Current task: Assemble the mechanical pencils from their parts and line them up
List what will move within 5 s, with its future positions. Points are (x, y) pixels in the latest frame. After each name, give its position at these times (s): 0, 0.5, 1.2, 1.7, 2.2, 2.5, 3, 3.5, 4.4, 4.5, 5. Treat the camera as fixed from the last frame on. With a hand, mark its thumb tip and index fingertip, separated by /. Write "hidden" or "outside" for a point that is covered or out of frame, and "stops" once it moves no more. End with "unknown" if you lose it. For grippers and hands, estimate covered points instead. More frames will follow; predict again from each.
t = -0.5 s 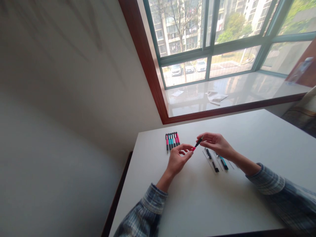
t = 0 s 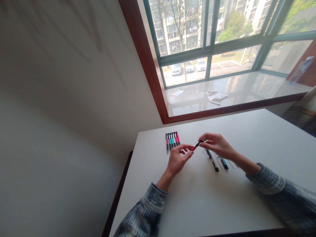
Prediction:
right hand: (199, 146)/(198, 143) (199, 147)/(203, 148) (202, 145)/(201, 144) (201, 148)/(200, 145) (200, 147)/(201, 150) (201, 147)/(201, 147) (200, 147)/(201, 147) (200, 146)/(204, 150) (200, 147)/(205, 151) (200, 148)/(202, 149) (199, 149)/(202, 152)

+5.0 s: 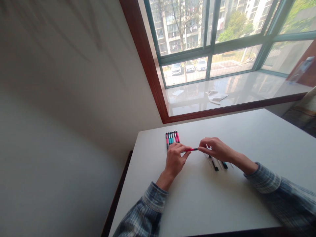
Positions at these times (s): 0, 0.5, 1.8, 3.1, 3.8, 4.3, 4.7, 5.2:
red pencil barrel: (190, 149) (187, 147) (181, 148) hidden (180, 139) (179, 139) (180, 136) (180, 136)
black grip section of red pencil: (195, 149) (194, 154) (187, 157) hidden (182, 145) stops
left hand: (191, 151)/(193, 150) (185, 146)/(180, 133) (177, 138)/(177, 138) (167, 138)/(169, 136) (169, 140)/(170, 137) (168, 140)/(170, 137) (168, 140)/(170, 137) (173, 140)/(174, 138)
right hand: (198, 149)/(202, 152) (196, 157)/(199, 161) (194, 166)/(187, 157) unknown

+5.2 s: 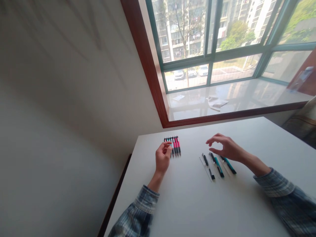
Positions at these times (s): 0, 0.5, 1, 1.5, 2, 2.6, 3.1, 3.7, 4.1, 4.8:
black grip section of white pencil: (205, 160) (205, 160) (202, 153) (189, 153) (191, 153) (193, 146) (192, 148) (193, 149) stops
left hand: (171, 146)/(172, 144) (177, 148)/(179, 146) (186, 152)/(186, 149) (193, 156)/(191, 153) (193, 154)/(193, 153) (196, 147)/(195, 146) (195, 150)/(194, 148) (197, 151)/(195, 149) stops
right hand: (210, 149)/(206, 145) (208, 163)/(201, 151) (204, 158)/(200, 147) (202, 153)/(200, 149) (203, 147)/(202, 147) (204, 145)/(201, 144) (203, 148)/(201, 146) (203, 149)/(200, 147) stops

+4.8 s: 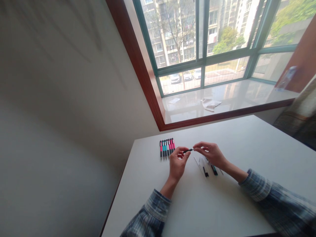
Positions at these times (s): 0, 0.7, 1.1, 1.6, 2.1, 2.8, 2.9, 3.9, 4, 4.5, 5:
white pencil barrel with black clip: (205, 171) (205, 171) (205, 171) (205, 171) (205, 171) (204, 171) (204, 168) (191, 158) (189, 156) (189, 158) (193, 162)
small silver cone tip: (193, 149) (193, 150) (195, 152) (195, 152) (193, 154) (192, 159) (191, 159) hidden hidden hidden hidden
small white click piece: hidden hidden hidden hidden hidden hidden hidden (198, 168) (198, 168) (198, 167) (197, 150)
left hand: (191, 151)/(189, 150) (191, 152)/(190, 151) (193, 154)/(192, 152) (193, 153)/(192, 151) (193, 153)/(191, 149) (191, 152)/(189, 150) (191, 153)/(189, 150) (190, 153)/(189, 151) (189, 152)/(188, 150) (190, 152)/(188, 150) (196, 157)/(195, 154)
right hand: (195, 149)/(193, 149) (195, 150)/(195, 152) (196, 150)/(199, 157) (195, 151)/(198, 156) (194, 156)/(195, 159) (209, 180)/(196, 155) (208, 175)/(195, 154) (201, 159)/(193, 144) (202, 153)/(198, 150) (199, 167)/(199, 166) (199, 150)/(198, 150)

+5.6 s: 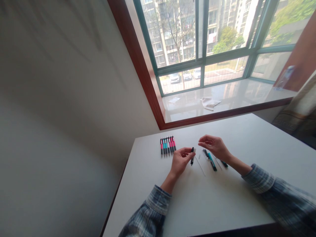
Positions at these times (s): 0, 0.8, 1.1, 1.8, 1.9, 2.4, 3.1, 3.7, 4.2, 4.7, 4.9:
black grip section of white pencil: (193, 150) (193, 150) (192, 149) (188, 147) (188, 147) (189, 147) (184, 145) (182, 145) (188, 148) stops
white pencil barrel with black clip: (193, 159) (193, 158) (192, 158) (190, 155) (189, 155) (190, 157) (186, 154) (184, 154) (188, 156) (190, 158) (190, 157)
thin white refill tube: (200, 166) (200, 166) (200, 166) (200, 166) (200, 166) (200, 166) (198, 164) (196, 186) (199, 139) (195, 138) (195, 138)
left hand: (197, 153)/(196, 151) (197, 152)/(196, 151) (197, 152)/(196, 151) (192, 149)/(190, 147) (192, 150)/(191, 148) (194, 150)/(192, 148) (188, 147)/(187, 145) (186, 146)/(185, 145) (192, 150)/(190, 147) (194, 152)/(193, 149) (195, 151)/(193, 149)
right hand: (199, 144)/(199, 143) (197, 146)/(194, 144) (197, 146)/(193, 145) (198, 153)/(198, 155) (198, 150)/(198, 152) (198, 150)/(194, 151) (198, 162)/(201, 164) (201, 181)/(202, 188) (199, 140)/(196, 138) (195, 140)/(194, 139) (194, 142)/(193, 140)

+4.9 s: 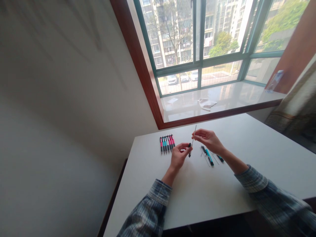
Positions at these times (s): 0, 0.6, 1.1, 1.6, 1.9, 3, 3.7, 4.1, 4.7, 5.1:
black grip section of white pencil: (190, 145) (186, 144) (189, 146) (193, 148) (193, 148) (193, 146) (202, 132) stops
thin white refill tube: (194, 135) (187, 139) (191, 141) (196, 143) stops
small metal spring: hidden (200, 155) (198, 133) (199, 134) (199, 134) hidden hidden hidden hidden hidden
right hand: (194, 138)/(192, 137) (202, 155)/(201, 157) (199, 135)/(197, 134) (201, 133)/(201, 130) (200, 135)/(199, 131) (194, 148)/(193, 147) (203, 130)/(201, 129) stops

